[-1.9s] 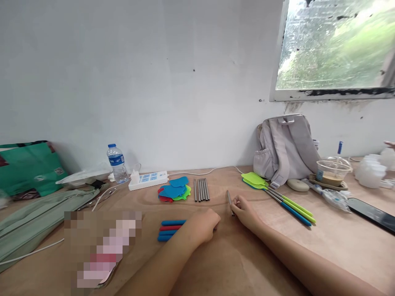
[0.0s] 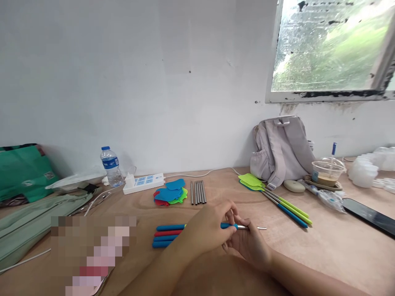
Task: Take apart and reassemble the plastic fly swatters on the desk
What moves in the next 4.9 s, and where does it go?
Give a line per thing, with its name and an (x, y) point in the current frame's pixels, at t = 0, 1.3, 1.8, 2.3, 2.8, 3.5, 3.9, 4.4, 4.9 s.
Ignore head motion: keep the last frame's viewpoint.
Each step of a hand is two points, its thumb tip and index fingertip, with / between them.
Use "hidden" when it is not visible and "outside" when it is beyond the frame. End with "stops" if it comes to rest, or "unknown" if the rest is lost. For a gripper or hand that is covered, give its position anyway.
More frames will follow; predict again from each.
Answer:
metal telescopic rod: (250, 228) (255, 214) (244, 211) (248, 201) (237, 210) (231, 216) (237, 221) (234, 222) (232, 217)
blue handle grip: (226, 226) (229, 225) (254, 246) (259, 240) (277, 216) (282, 220) (281, 222) (274, 230) (275, 233)
blue mesh swatter head: (169, 195) (173, 193) (173, 195) (169, 187) (185, 196) (184, 202) (189, 213) (202, 214) (201, 201)
left hand: (232, 229)/(240, 220) (176, 199)/(177, 188) (163, 196)/(171, 192) (162, 172)/(169, 169) (210, 201)/(202, 203) (214, 218)/(211, 216) (222, 222)/(218, 221) (219, 216)/(213, 203) (207, 210)/(205, 194)
right hand: (238, 218)/(227, 227) (246, 198)/(241, 213) (240, 201)/(239, 208) (246, 193)/(244, 200) (240, 214)/(229, 205) (235, 221)/(224, 211) (233, 225)/(232, 221) (230, 224)/(231, 222) (233, 224)/(228, 221)

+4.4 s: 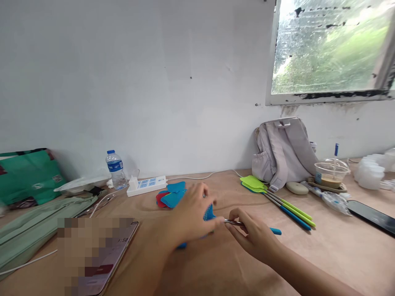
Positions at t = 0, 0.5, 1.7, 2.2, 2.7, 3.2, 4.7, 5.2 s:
metal telescopic rod: (235, 223) (232, 218) (239, 212) (276, 196) stops
blue handle grip: (275, 231) (276, 234) (258, 219) (282, 214) (304, 210) stops
blue mesh swatter head: (204, 215) (202, 203) (210, 200) (255, 184) stops
metal telescopic rod: (207, 194) (207, 194) (207, 194) (207, 194) (207, 194) (205, 195) (221, 190) (242, 211)
blue handle grip: (181, 246) (181, 246) (181, 246) (181, 246) (181, 246) (181, 246) (172, 249) (177, 254)
left hand: (219, 217)/(214, 205) (208, 211)/(206, 195) (140, 233)/(127, 222) (136, 242)/(128, 232) (200, 240)/(205, 231) (205, 237)/(206, 234) (171, 252)/(181, 244) (179, 261)/(179, 260)
right hand: (231, 225)/(232, 223) (234, 225)/(230, 223) (248, 217)/(244, 216) (281, 198)/(280, 196) (227, 224)/(220, 219) (211, 202)/(209, 204) (226, 189)/(228, 190) (233, 213)/(235, 213)

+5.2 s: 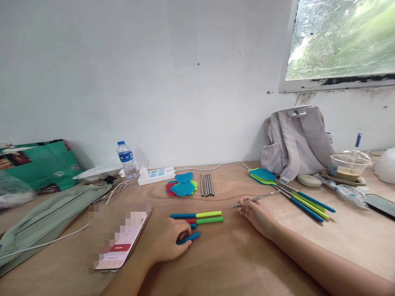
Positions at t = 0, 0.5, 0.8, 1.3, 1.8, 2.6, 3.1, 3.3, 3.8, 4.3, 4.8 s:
metal telescopic rod: (253, 200) (263, 210) (260, 208) (260, 207) (267, 217) (268, 182) (251, 183) (237, 200) (236, 199) (235, 202) (236, 207)
blue handle grip: (189, 238) (233, 218) (233, 223) (231, 225) (241, 235) (269, 208) (259, 208) (254, 209) (278, 204) (278, 200) (287, 208)
blue mesh swatter head: (182, 189) (182, 189) (182, 189) (182, 189) (182, 189) (183, 186) (182, 183) (192, 180) (202, 206) (198, 207) (198, 202)
left hand: (190, 244)/(189, 243) (232, 220)/(233, 221) (233, 224)/(233, 226) (233, 228)/(235, 226) (241, 240)/(243, 241) (188, 192)/(197, 183) (187, 186)/(191, 183) (191, 175)/(193, 172) (225, 211)/(218, 206) (220, 219)/(216, 210) (220, 221)/(217, 212)
right hand: (241, 202)/(243, 202) (254, 198)/(255, 206) (250, 198)/(250, 207) (246, 204)/(242, 209) (241, 218)/(231, 220) (266, 180)/(262, 183) (253, 189)/(253, 195) (244, 207)/(240, 207) (244, 203)/(236, 199) (244, 205)/(238, 202) (245, 209)/(240, 207)

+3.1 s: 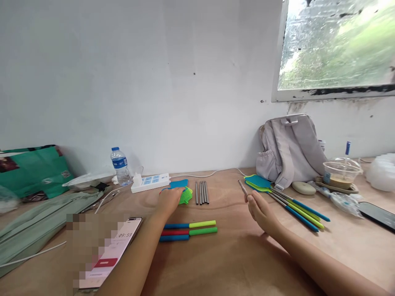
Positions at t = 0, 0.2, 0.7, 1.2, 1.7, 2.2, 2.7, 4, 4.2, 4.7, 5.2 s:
metal telescopic rod: (244, 191) (231, 209) (231, 207) (230, 211) (230, 216) (235, 220) (235, 227) (276, 194) (275, 195) (270, 198) (270, 198)
blue handle grip: (253, 218) (248, 218) (270, 213) (270, 209) (280, 217) (280, 224) hidden hidden hidden hidden (298, 217)
blue mesh swatter head: (177, 190) (187, 187) (195, 215) (190, 217) (190, 212) (190, 212) (191, 214) (256, 181) (256, 181) (243, 186) (243, 186)
left hand: (181, 193)/(186, 190) (185, 182)/(188, 178) (219, 221)/(212, 215) (213, 229)/(210, 219) (214, 230)/(210, 222) (218, 228)/(216, 217) (221, 232)/(218, 226) (173, 178)/(178, 184) (171, 178)/(177, 185) (182, 186)/(183, 192) (182, 211)/(189, 211)
right hand: (248, 197)/(248, 203) (238, 216)/(235, 215) (239, 212)/(231, 207) (239, 213)/(233, 210) (240, 218)/(235, 215) (240, 222)/(233, 221) (238, 228)/(236, 237) (283, 201)/(278, 198) (285, 203)/(284, 202) (269, 201)/(267, 197) (219, 212)/(212, 208)

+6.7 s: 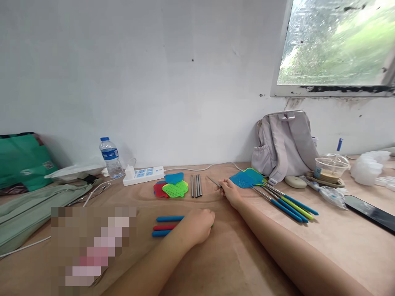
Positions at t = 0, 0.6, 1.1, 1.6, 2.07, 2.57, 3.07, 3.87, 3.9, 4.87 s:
metal telescopic rod: (215, 183) (233, 179) (240, 187) (247, 199) (247, 198) (246, 198) (245, 202) (251, 211) (251, 210) (247, 215)
green handle grip: (217, 217) (227, 211) (220, 227) (223, 230) (223, 229) (224, 228) (224, 229) (226, 230) stops
left hand: (208, 226)/(211, 225) (228, 215)/(229, 213) (223, 208)/(224, 210) (228, 218)/(227, 218) (230, 218)/(227, 218) (234, 220)/(229, 216) (230, 221)/(228, 218) (228, 229)/(230, 222) stops
right hand: (218, 181)/(221, 184) (220, 182)/(226, 182) (236, 180)/(236, 188) (238, 193)/(238, 201) (236, 195)/(236, 202) (233, 203)/(233, 207) unknown

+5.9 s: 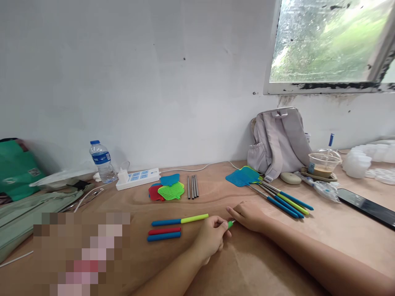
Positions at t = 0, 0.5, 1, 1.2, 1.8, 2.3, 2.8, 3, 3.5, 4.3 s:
metal telescopic rod: (236, 220) (239, 212) (241, 203) (246, 197) (234, 194) (241, 198) (239, 206) (238, 208) (239, 211) (238, 213)
green handle grip: (230, 224) (231, 226) (221, 200) (240, 172) (258, 184) (258, 184) (250, 184) (249, 185) (246, 187) (243, 187)
green mesh swatter head: (171, 192) (171, 192) (171, 192) (175, 190) (171, 185) (233, 258) (231, 255) (229, 259) (229, 263) (230, 262)
left hand: (229, 219)/(227, 227) (228, 223)/(227, 228) (200, 186)/(202, 190) (175, 193)/(180, 186) (166, 185)/(173, 180) (228, 234)/(232, 221) (227, 236)/(230, 223) (232, 234)/(232, 226) (236, 235)/(235, 230) (234, 235)/(234, 231)
right hand: (226, 211)/(237, 224) (226, 211)/(237, 225) (234, 205)/(228, 202) (243, 187)/(239, 187) (241, 188)/(243, 188) (245, 184)/(247, 189) (239, 188)/(241, 196) (238, 190)/(240, 197) (237, 193)/(239, 201) (235, 195)/(236, 208)

